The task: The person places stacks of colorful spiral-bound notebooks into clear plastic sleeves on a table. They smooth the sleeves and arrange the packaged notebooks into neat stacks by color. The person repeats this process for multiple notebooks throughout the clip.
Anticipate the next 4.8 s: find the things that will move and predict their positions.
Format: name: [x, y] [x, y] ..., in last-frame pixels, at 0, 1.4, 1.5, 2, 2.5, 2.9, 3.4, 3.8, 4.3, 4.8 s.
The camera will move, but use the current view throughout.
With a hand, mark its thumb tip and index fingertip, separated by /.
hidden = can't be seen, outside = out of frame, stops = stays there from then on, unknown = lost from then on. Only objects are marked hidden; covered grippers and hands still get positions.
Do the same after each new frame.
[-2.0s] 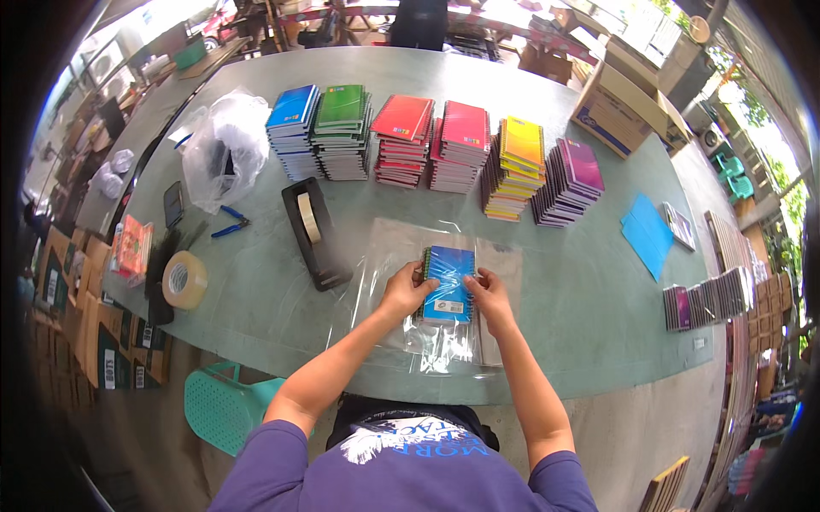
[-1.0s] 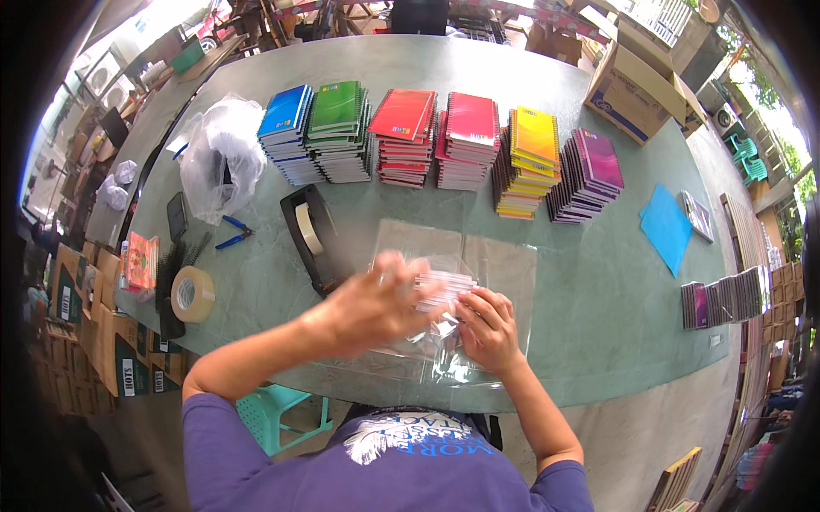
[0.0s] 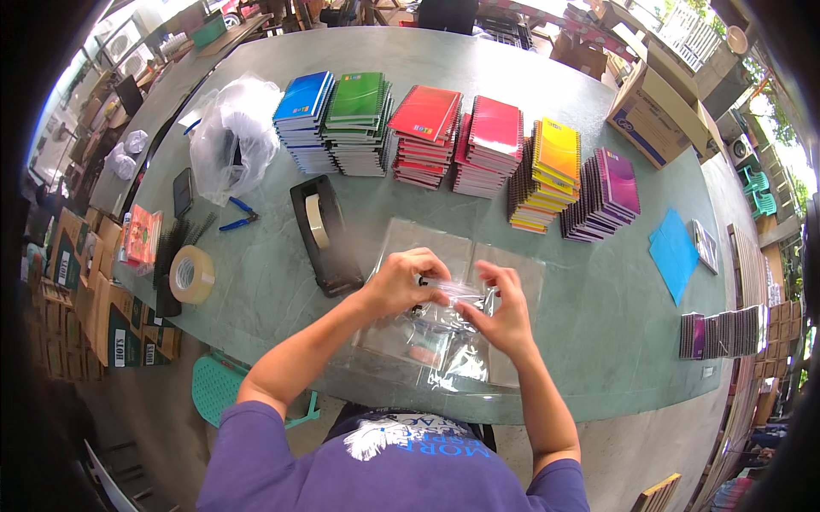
plastic-wrapped bundle of spiral notebooks: [451, 300] [445, 305] [447, 307] [450, 308] [430, 304] [445, 304] [449, 317] stops
left hand: [447, 303]/[442, 282] [331, 294]/[325, 289] [424, 309]/[412, 303] [441, 321]/[416, 298] [462, 379]/[469, 361] [451, 298]/[449, 259] [427, 292]/[431, 269] [410, 393]/[425, 387] [429, 310]/[431, 308] [438, 282]/[449, 278]
right hand: [462, 304]/[476, 274] [462, 333]/[448, 319] [460, 334]/[447, 319] [460, 330]/[455, 320] [441, 317]/[443, 252] [452, 302]/[458, 278] [550, 318]/[559, 290] [462, 336]/[467, 316] [462, 336]/[452, 312] [454, 339]/[449, 324]

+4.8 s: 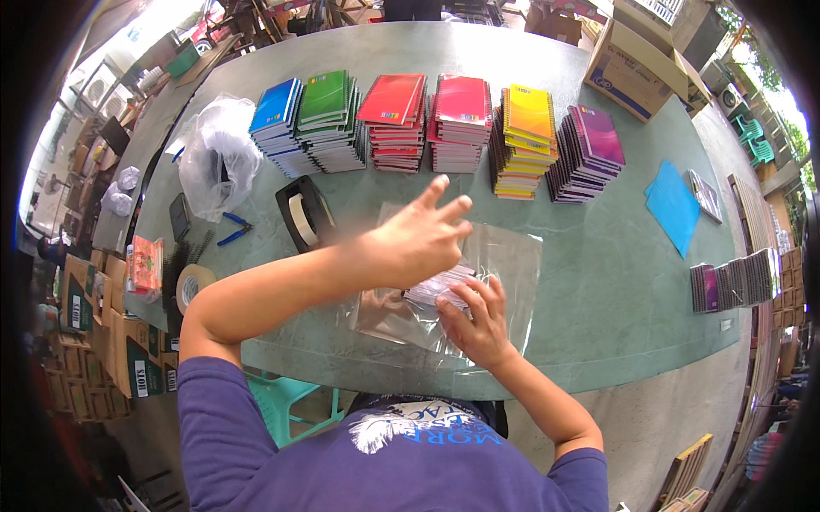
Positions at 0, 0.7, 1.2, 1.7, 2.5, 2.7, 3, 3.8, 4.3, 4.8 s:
plastic-wrapped bundle of spiral notebooks: [442, 288] [437, 281] [438, 278] [440, 286] [419, 301] [417, 306] [423, 306] [500, 292] [677, 294] [712, 266]
left hand: [423, 260]/[434, 254] [437, 307]/[441, 295] [435, 291]/[438, 259] [432, 295]/[433, 282] [311, 253]/[312, 257] [323, 257]/[327, 269] [360, 292]/[365, 304] [472, 306]/[477, 255] [602, 383]/[616, 373] [563, 345]/[575, 329]
right hand: [450, 316]/[441, 301] [454, 315]/[448, 298] [445, 288]/[459, 267] [454, 286]/[446, 279] [448, 300]/[432, 274] [451, 297]/[433, 272] [447, 299]/[433, 267] [497, 259]/[491, 255] [642, 317]/[671, 290] [698, 285]/[708, 269]

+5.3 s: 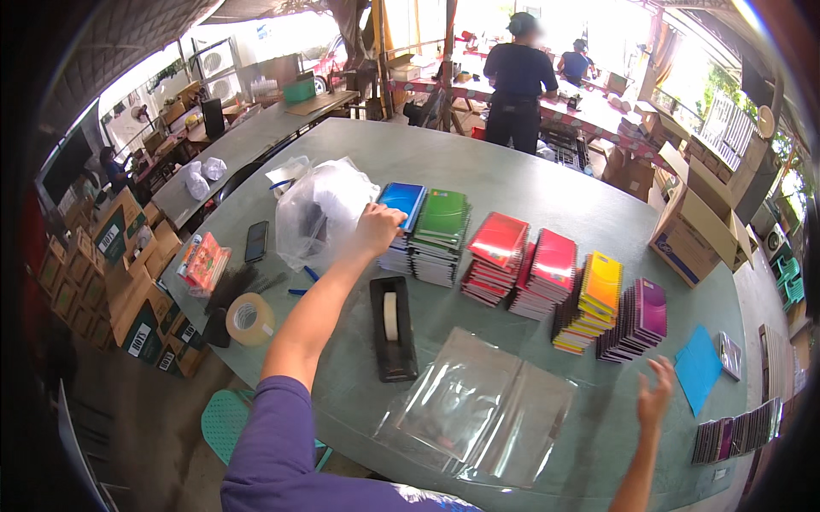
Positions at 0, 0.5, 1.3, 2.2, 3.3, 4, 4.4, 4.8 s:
stack of assorted spiral notebooks with blue cover: [401, 205] [458, 319] [499, 352] [453, 337] [527, 406] [573, 413] [584, 420] [586, 419]
left hand: [399, 234]/[404, 216] [434, 239]/[434, 219] [496, 317]/[501, 305] [400, 215]/[408, 205] [544, 276]/[547, 267] [585, 395]/[590, 387] [659, 338]/[663, 331] [636, 339]/[648, 334]
right hand: [644, 379]/[652, 363] [459, 311]/[454, 310] [526, 334]/[507, 329] [478, 321]/[458, 321] [549, 394]/[528, 387] [610, 396]/[587, 386] [605, 415]/[589, 404] [606, 419]/[592, 409]

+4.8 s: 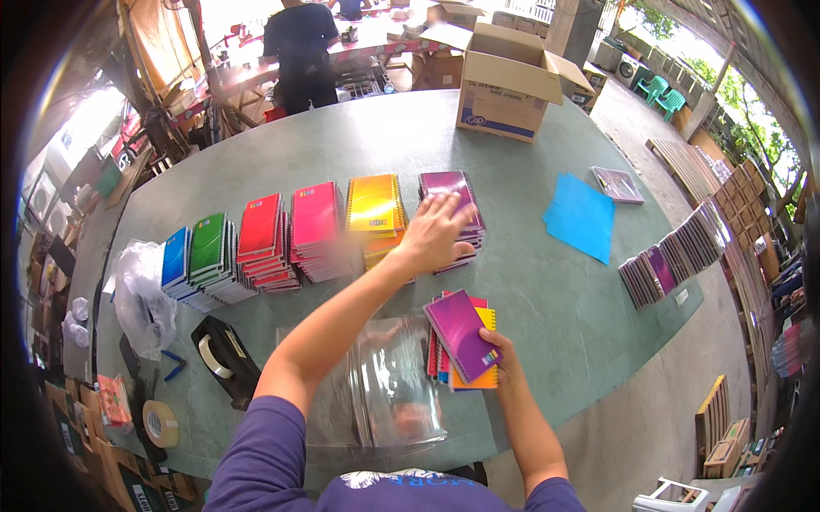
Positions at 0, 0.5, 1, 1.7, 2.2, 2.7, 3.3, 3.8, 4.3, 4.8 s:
stack of assorted spiral notebooks with blue cover: [463, 343] [427, 372] [331, 370] [363, 382] [393, 380] [373, 375] [367, 375] [376, 367] [388, 364] [378, 363]
left hand: [460, 238]/[473, 225] [382, 392]/[422, 372] [338, 397]/[300, 365] [368, 403]/[338, 364] [382, 402]/[363, 374] [374, 413]/[349, 370] [377, 402]/[377, 393] [388, 389]/[385, 385] [397, 389]/[392, 375] [386, 383]/[380, 369]
right hand: [483, 332]/[466, 328] [449, 347]/[420, 349] [341, 414]/[357, 348] [353, 412]/[378, 357] [384, 409]/[385, 383] [364, 413]/[381, 368] [428, 363]/[432, 341] [444, 349]/[445, 329] [455, 344]/[456, 340] [454, 354]/[459, 360]

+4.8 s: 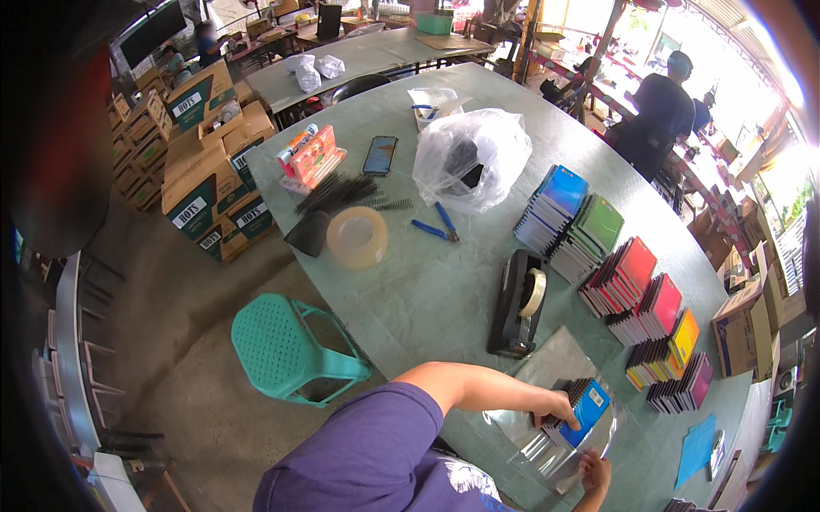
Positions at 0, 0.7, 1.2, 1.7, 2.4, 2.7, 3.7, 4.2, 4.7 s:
stack of assorted spiral notebooks with blue cover: [579, 411] [574, 409] [577, 411] [567, 410] [565, 411] [570, 411] [564, 423] [567, 413] [568, 410]
left hand: [577, 429]/[564, 412] [572, 425]/[562, 411] [571, 429]/[559, 417] [569, 411]/[536, 410] [583, 387]/[584, 379] [597, 405]/[599, 382] [593, 413]/[598, 410] [593, 396]/[601, 391] [555, 361]/[560, 356]
right hand: [594, 448]/[588, 454] [596, 450]/[599, 452] [604, 443]/[604, 443] [593, 442]/[588, 451] [576, 414]/[574, 423] [566, 417]/[564, 417] [571, 435]/[585, 425] [556, 432]/[578, 412] [552, 426]/[579, 403]

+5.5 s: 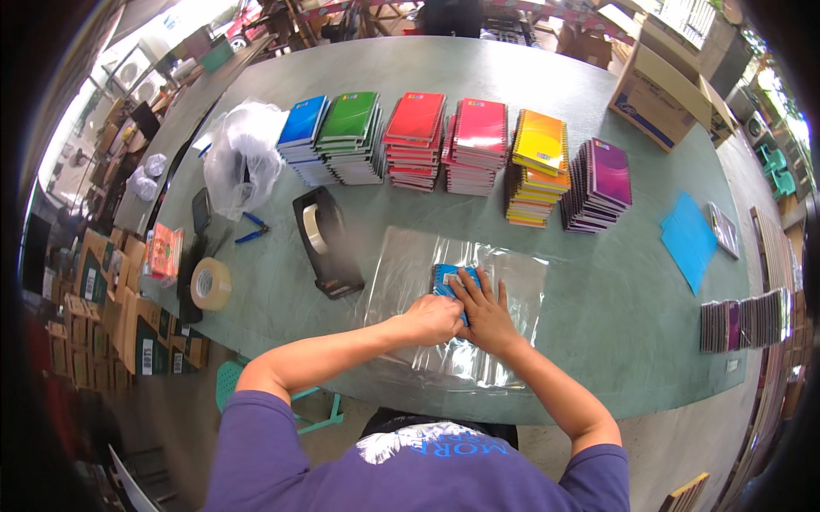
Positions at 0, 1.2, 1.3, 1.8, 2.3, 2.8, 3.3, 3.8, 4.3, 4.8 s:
left hand: [458, 321]/[448, 318] [322, 258]/[319, 266] [321, 266]/[321, 270] [354, 300]/[348, 302] [449, 296]/[425, 271] [431, 336]/[429, 271] [439, 352]/[434, 324] [436, 327]/[442, 300] [426, 363]/[449, 358] [445, 311]/[443, 308]
right hand: [448, 330]/[452, 281] [468, 314]/[471, 302] [463, 304]/[470, 295] [466, 308]/[472, 277] [469, 309]/[492, 270] [476, 337]/[505, 285] [508, 330]/[514, 318] [476, 335]/[493, 307] [477, 346]/[485, 328] [464, 339]/[455, 321]

